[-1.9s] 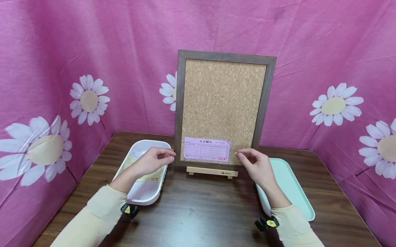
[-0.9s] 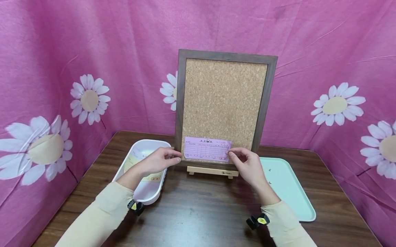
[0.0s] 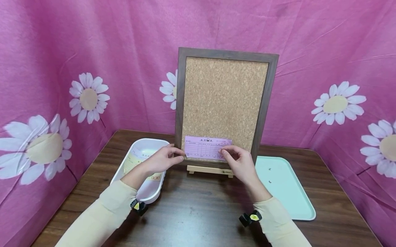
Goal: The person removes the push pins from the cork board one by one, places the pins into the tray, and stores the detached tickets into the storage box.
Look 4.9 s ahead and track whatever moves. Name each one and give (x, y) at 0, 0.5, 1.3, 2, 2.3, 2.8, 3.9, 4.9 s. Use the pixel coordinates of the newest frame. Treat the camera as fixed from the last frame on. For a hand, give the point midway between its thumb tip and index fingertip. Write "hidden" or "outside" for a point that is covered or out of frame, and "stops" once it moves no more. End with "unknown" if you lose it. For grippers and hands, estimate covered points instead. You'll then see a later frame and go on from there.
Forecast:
left hand: (187, 158) (188, 156) (190, 151) (191, 146) (191, 146) (192, 149) stops
right hand: (226, 152) (224, 151) (222, 149) (217, 147) (215, 146) (214, 144) stops

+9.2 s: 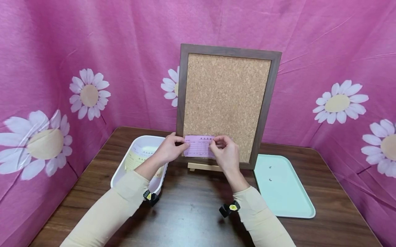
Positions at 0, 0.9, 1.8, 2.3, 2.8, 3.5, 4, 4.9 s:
pink paper ticket: (204, 147) (197, 144) (192, 142) (187, 142) (182, 142) (176, 142) (170, 142) (158, 148)
small metal push pin: (212, 140) (217, 142) (220, 146) (224, 146) (230, 147) (240, 152) (247, 156) (263, 164)
left hand: (192, 145) (182, 141) (176, 140) (171, 138) (166, 137) (160, 138) (154, 138) (141, 143)
right hand: (217, 143) (221, 144) (226, 145) (231, 146) (237, 148) (247, 152) (254, 155) (269, 165)

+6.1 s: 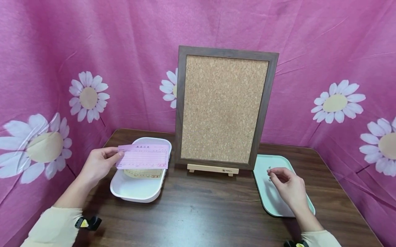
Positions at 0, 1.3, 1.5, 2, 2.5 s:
pink paper ticket: (142, 157) (138, 171) stops
small metal push pin: (270, 174) (273, 183) (272, 185) (271, 187) (272, 188)
left hand: (125, 153) (121, 164) (121, 165) (123, 166) (126, 167)
right hand: (276, 174) (281, 185) stops

